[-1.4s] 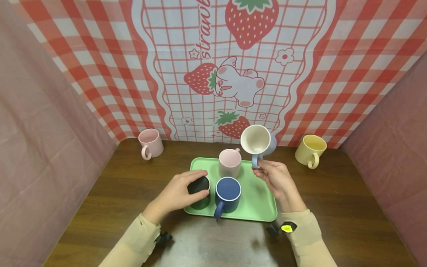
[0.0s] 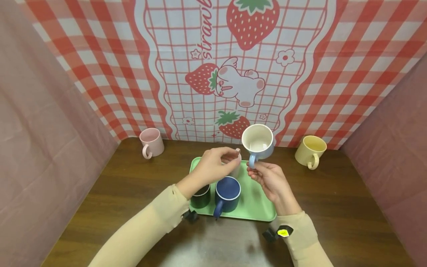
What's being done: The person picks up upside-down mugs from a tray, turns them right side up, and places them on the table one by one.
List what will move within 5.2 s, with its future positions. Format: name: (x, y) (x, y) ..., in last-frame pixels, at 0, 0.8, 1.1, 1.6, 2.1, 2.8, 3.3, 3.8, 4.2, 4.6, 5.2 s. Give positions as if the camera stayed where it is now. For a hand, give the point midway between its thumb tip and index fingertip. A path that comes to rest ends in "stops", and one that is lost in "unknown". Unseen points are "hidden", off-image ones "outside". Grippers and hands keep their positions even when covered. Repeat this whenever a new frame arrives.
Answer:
light blue mug: (258, 143) (253, 143) (255, 144) (253, 142) (252, 140) (234, 128) (205, 123) (189, 130) (186, 134) (184, 137) (183, 140)
left hand: (243, 157) (255, 160) (258, 162) (255, 161) (251, 157) (232, 143) (206, 135) (192, 138) (189, 141) (187, 144) (186, 146)
right hand: (253, 164) (249, 165) (250, 165) (248, 164) (247, 165) (236, 173) (230, 184) stops

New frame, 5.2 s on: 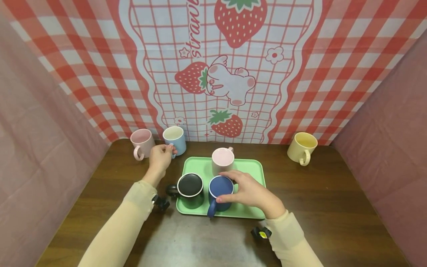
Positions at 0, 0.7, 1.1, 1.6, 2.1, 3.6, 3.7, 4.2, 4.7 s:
left hand: (178, 146) (177, 149) (176, 150) (175, 152) (172, 157) (182, 180) (182, 182) (181, 185) (180, 187)

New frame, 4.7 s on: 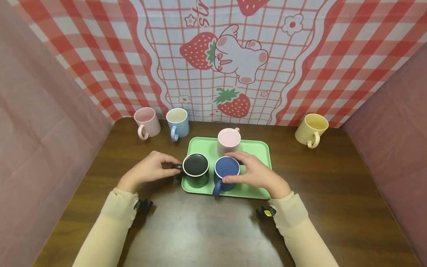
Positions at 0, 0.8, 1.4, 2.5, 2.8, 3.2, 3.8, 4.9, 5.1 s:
black mug: (196, 170) (196, 170) (196, 168) (195, 168) (194, 167) (191, 163) (191, 158) (199, 127) (205, 124)
left hand: (185, 169) (185, 169) (185, 164) (185, 158) (184, 157) (181, 151) (180, 147) (202, 137) (209, 136)

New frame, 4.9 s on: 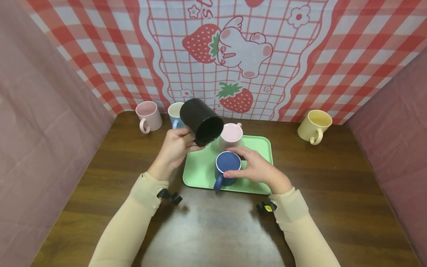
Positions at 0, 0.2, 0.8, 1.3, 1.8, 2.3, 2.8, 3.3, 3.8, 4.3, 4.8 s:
black mug: (202, 122) (207, 119) (210, 119) (212, 120) (213, 119) (215, 119) (222, 123) (226, 125) stops
left hand: (204, 132) (211, 132) (214, 133) (216, 135) (218, 135) (221, 137) (227, 141) (231, 145) (234, 147) (235, 149) (237, 151)
right hand: (229, 163) (229, 163) (229, 162) (229, 160) (235, 149) (228, 147) (232, 146) (232, 150) stops

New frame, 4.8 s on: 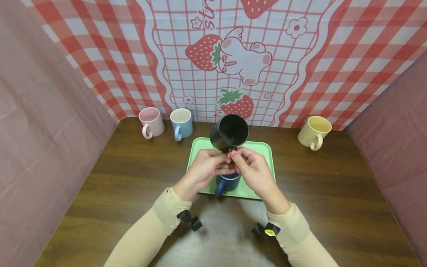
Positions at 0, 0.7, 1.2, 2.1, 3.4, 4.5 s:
black mug: (230, 132) (231, 132) (233, 130) (272, 117) (292, 128) (281, 129)
left hand: (238, 156) (239, 157) (233, 155) (217, 144) (233, 166) unknown
right hand: (234, 156) (236, 155) (239, 153) (275, 137) (293, 139) (286, 137)

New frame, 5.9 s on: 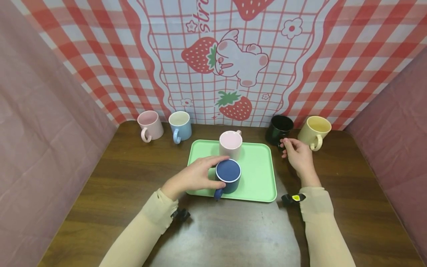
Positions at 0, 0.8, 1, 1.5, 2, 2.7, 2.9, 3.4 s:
dark blue mug: (228, 177) (227, 176) (226, 176) (225, 176) (224, 174) (221, 174) (220, 173) (217, 170)
left hand: (231, 172) (229, 172) (228, 172) (225, 170) (222, 169) (211, 174) (210, 173) (206, 166)

